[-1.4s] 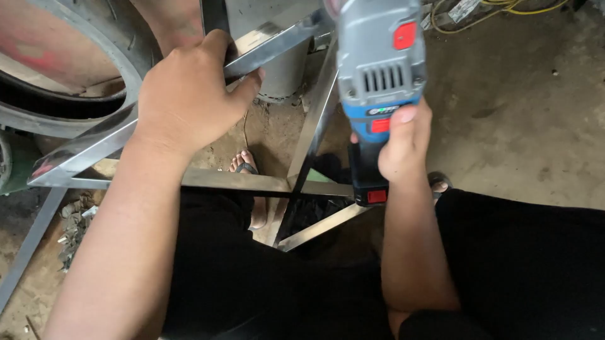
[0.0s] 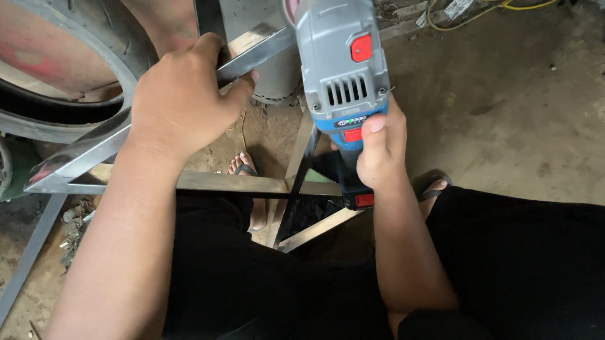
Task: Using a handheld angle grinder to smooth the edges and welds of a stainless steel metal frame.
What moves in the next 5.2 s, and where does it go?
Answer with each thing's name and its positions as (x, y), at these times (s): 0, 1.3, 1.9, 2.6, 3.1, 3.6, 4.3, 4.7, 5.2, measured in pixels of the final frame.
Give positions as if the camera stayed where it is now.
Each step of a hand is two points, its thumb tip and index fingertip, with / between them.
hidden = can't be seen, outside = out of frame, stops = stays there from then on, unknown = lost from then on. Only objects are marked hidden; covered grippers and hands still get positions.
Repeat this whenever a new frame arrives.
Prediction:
blue and gray cordless angle grinder: (350, 109) (377, 93) (362, 102) (349, 110) (356, 105) (362, 102) (350, 112) (365, 101) (343, 114)
right hand: (374, 122)/(342, 101) (398, 104)/(354, 101) (384, 115)/(346, 104) (371, 123)/(345, 100) (377, 119)/(349, 99) (383, 113)/(342, 116) (371, 122)/(340, 109) (385, 112)/(344, 109) (364, 125)/(335, 110)

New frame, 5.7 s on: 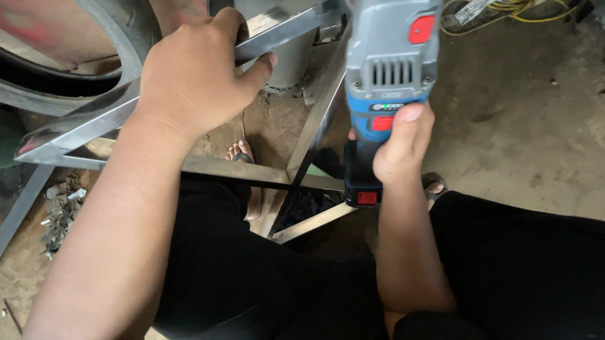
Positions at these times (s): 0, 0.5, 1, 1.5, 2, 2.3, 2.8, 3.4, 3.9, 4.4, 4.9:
blue and gray cordless angle grinder: (387, 95) (384, 100) (380, 101) (389, 96) (374, 102) (378, 101) (371, 105) (408, 90) (374, 103) (397, 93) (368, 107)
right hand: (411, 108)/(365, 101) (409, 113)/(357, 106) (405, 113)/(363, 97) (413, 107)/(366, 100) (398, 113)/(361, 97) (402, 114)/(357, 106) (394, 117)/(360, 96) (434, 104)/(380, 96) (398, 116)/(368, 97) (419, 107)/(378, 93) (393, 121)/(356, 102)

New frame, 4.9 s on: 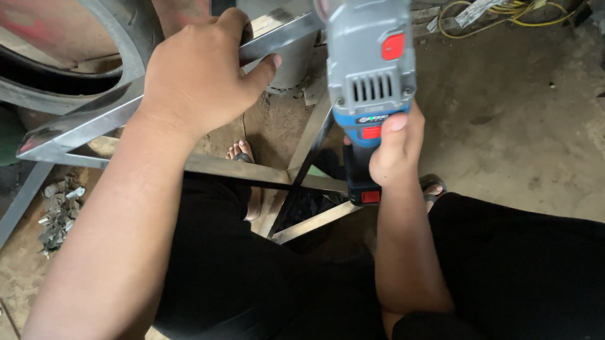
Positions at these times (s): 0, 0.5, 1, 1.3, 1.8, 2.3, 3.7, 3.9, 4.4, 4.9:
blue and gray cordless angle grinder: (371, 108) (377, 104) (392, 98) (397, 95) (383, 99) (397, 97) (408, 93) (431, 84) (460, 85) (442, 89)
right hand: (396, 121)/(358, 102) (399, 117)/(365, 97) (418, 110)/(368, 102) (420, 108)/(375, 96) (408, 111)/(359, 107) (421, 110)/(378, 99) (434, 105)/(377, 94) (459, 97)/(393, 90) (489, 103)/(413, 96) (471, 105)/(404, 96)

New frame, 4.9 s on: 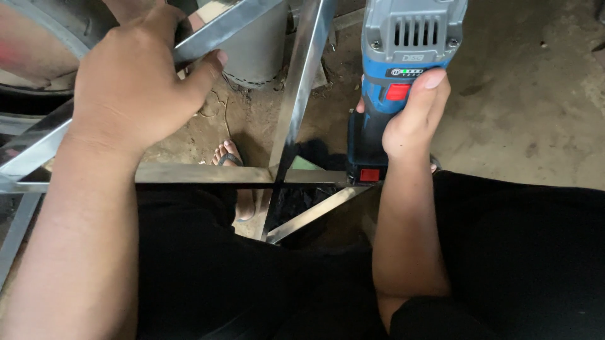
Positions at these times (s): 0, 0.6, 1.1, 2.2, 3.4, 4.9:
blue and gray cordless angle grinder: (406, 62) (388, 67) (389, 67) (381, 69) (348, 92) (338, 90)
right hand: (435, 77)/(371, 75) (413, 79)/(368, 67) (414, 80)/(358, 79) (404, 81)/(353, 82) (369, 101)/(341, 80) (361, 104)/(332, 76)

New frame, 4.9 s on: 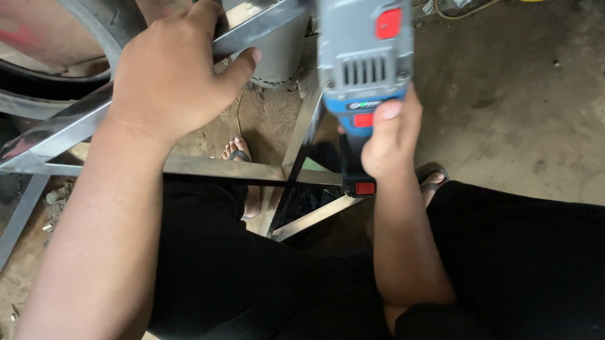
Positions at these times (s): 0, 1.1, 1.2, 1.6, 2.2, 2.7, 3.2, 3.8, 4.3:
blue and gray cordless angle grinder: (364, 95) (362, 92) (388, 79) (407, 73) (417, 72) (412, 73) (402, 75) (406, 76) (406, 79)
right hand: (389, 111)/(357, 81) (390, 108)/(358, 75) (416, 91)/(362, 79) (433, 85)/(385, 70) (444, 85)/(383, 80) (438, 87)/(383, 80) (427, 89)/(386, 66) (431, 87)/(378, 83) (429, 92)/(384, 78)

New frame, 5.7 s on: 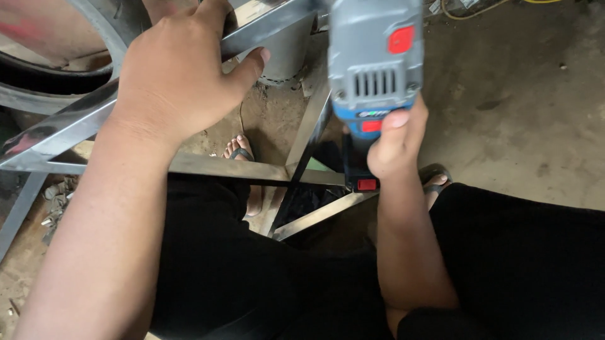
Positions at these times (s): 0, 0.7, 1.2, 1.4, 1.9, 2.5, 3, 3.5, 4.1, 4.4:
blue and gray cordless angle grinder: (373, 103) (360, 109) (403, 87) (381, 99) (434, 75) (491, 47) outside (465, 42) (453, 84) (460, 66)
stainless steel tube frame: (250, 170) (251, 170) (248, 170) (251, 170) (252, 169) (255, 163) (255, 164) (247, 166) (235, 153) (237, 155)
left hand: (258, 54)/(219, 43) (258, 55)/(222, 46) (259, 54)/(222, 45) (258, 53)/(219, 46) (263, 54)/(236, 19) (246, 45)/(214, 23) (265, 52)/(236, 34) (254, 76)/(226, 65) (245, 56)/(216, 51) (248, 58)/(219, 52)
right hand: (399, 119)/(354, 100) (387, 119)/(359, 91) (427, 100)/(377, 88) (407, 115)/(370, 84) (467, 91)/(392, 82) (406, 80)/(459, 49) outside (424, 80)/(447, 42) (432, 97)/(485, 39) (431, 87)/(483, 27)

